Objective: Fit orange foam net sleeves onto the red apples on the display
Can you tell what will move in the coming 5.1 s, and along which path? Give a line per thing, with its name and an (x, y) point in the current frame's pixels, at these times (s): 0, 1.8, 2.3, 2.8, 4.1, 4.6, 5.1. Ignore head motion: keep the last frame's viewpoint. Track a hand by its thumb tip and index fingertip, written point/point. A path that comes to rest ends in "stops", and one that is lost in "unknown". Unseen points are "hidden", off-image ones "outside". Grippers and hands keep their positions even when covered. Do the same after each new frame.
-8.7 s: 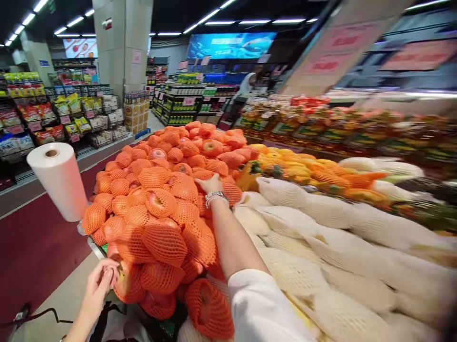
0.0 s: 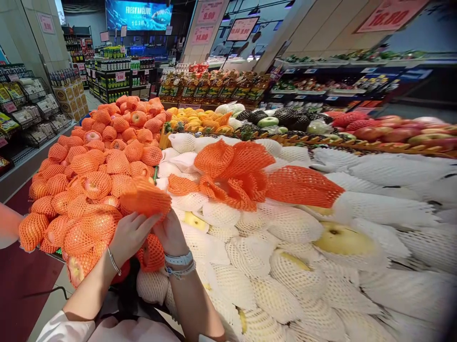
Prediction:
orange foam net sleeve: (145, 199) (157, 243) (179, 228) hidden hidden (205, 243) (218, 252)
left hand: (148, 223)/(158, 214) (143, 241)/(146, 223) (199, 274)/(192, 242) (197, 287)/(197, 250) (112, 158)/(98, 140) (146, 220)/(146, 220) (135, 248)/(145, 240)

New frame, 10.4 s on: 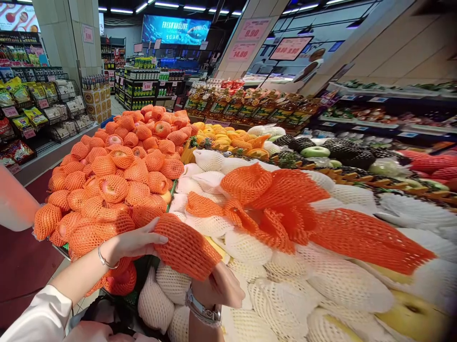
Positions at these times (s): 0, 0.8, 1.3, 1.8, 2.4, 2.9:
orange foam net sleeve: (184, 247) (102, 211) (74, 199) (73, 200) stops
orange foam net sleeve: (204, 206) (204, 206) (204, 206) (194, 204) (171, 256) (171, 251)
red apple: (180, 245) (102, 211) (74, 199) (73, 200) stops
right hand: (198, 251)/(196, 267) (242, 257)/(237, 250) (213, 234)/(213, 222) (202, 213)/(199, 203) (184, 241)/(183, 224) (197, 274)/(191, 272)

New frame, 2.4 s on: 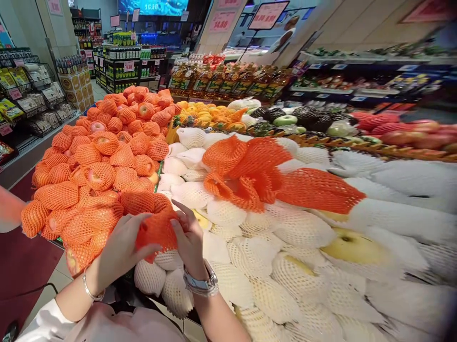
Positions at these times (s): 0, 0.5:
left hand: (156, 243)/(154, 222) (151, 221)/(149, 217)
right hand: (170, 216)/(169, 201) (183, 242)/(177, 242)

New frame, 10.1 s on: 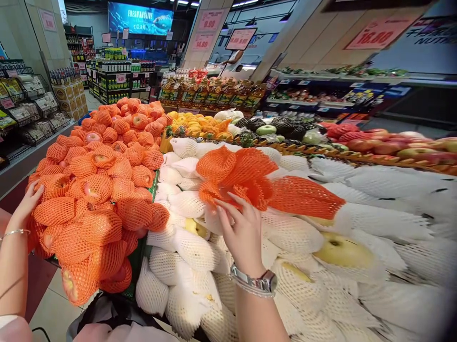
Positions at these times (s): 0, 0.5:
orange foam net sleeve: (213, 195) (178, 205)
left hand: (47, 182)/(44, 181) (86, 218)/(86, 208)
right hand: (218, 207)/(212, 200) (200, 219)/(194, 213)

